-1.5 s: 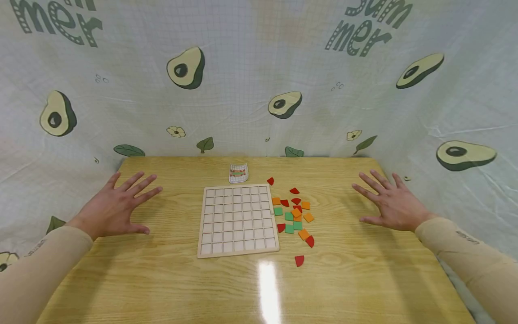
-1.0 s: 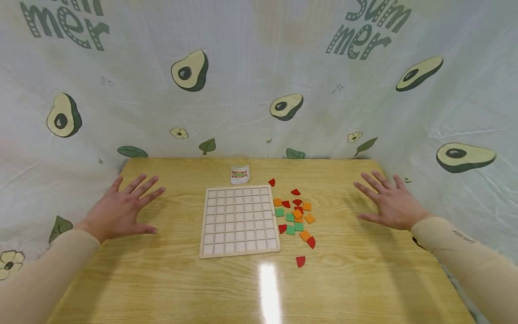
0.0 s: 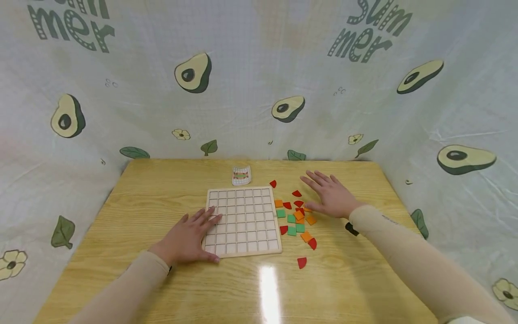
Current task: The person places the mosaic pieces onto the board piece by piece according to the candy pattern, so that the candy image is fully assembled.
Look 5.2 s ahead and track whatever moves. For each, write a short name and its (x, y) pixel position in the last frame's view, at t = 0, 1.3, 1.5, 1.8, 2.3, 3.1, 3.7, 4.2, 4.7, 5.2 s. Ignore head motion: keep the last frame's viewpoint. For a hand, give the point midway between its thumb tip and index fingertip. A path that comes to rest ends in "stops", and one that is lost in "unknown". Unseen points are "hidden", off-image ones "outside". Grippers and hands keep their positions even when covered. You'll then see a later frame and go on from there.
red quarter-circle mosaic piece: (274, 184) (278, 188) (279, 190) (279, 191) (280, 192) (282, 192) (283, 193) (282, 194) (283, 193) (282, 189)
right hand: (306, 192) (279, 189) (281, 192) stops

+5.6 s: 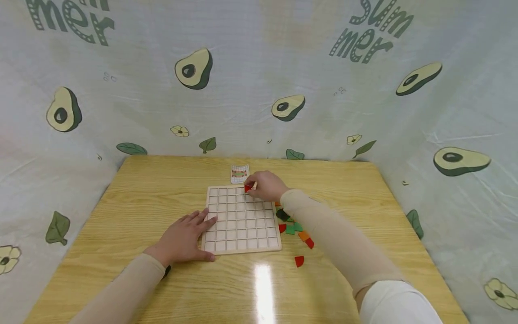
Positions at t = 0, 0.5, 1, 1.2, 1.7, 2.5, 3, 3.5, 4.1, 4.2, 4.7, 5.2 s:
red quarter-circle mosaic piece: (248, 188) (218, 203) (211, 207) stops
right hand: (246, 192) (216, 208) (214, 209) (213, 207) (249, 203) (303, 208) (300, 197) (299, 196) (300, 196) (300, 196) (301, 197) (296, 194)

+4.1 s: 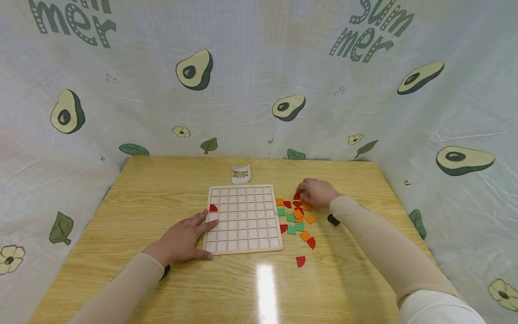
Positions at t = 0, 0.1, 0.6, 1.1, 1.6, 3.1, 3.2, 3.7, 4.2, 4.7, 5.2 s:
red quarter-circle mosaic piece: (297, 196) (297, 196) (298, 196) (294, 192) (252, 193) (224, 208) stops
right hand: (301, 196) (301, 196) (302, 197) (297, 194) (253, 196) (240, 204) (251, 202) (304, 207) (312, 208) stops

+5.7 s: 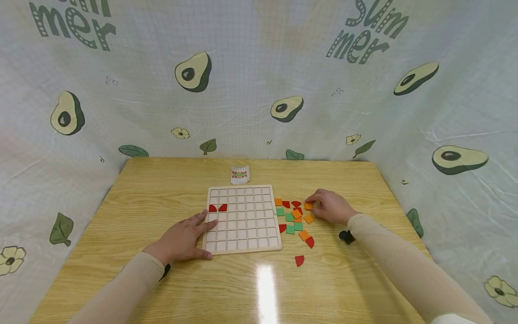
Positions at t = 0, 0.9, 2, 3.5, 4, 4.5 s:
orange square mosaic piece: (309, 206) (266, 198) (233, 208) stops
right hand: (312, 208) (267, 200) (232, 208) (307, 218) (312, 221) (314, 222)

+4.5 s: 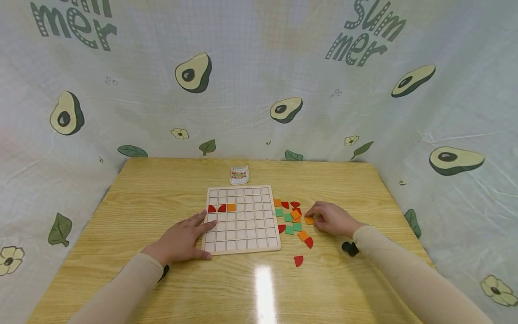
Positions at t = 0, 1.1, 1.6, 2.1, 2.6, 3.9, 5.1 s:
orange square mosaic piece: (309, 221) (310, 220) (309, 220) (308, 213) (265, 204) (240, 207) (240, 208)
right hand: (313, 223) (313, 223) (312, 223) (310, 215) (265, 206) (241, 207) (305, 212)

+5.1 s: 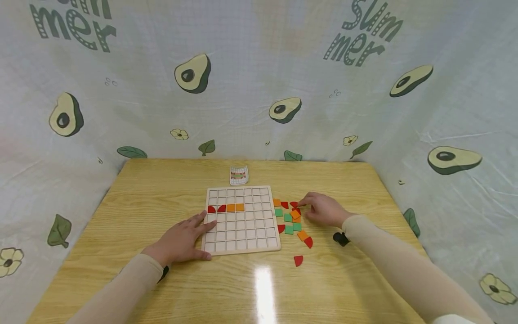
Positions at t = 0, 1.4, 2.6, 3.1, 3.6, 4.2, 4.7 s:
red quarter-circle mosaic piece: (298, 210) (306, 210) (305, 213) (306, 213) (307, 213) (304, 206) (273, 202)
right hand: (305, 212) (307, 215) (308, 216) (306, 217) (307, 217) (304, 210) (272, 204)

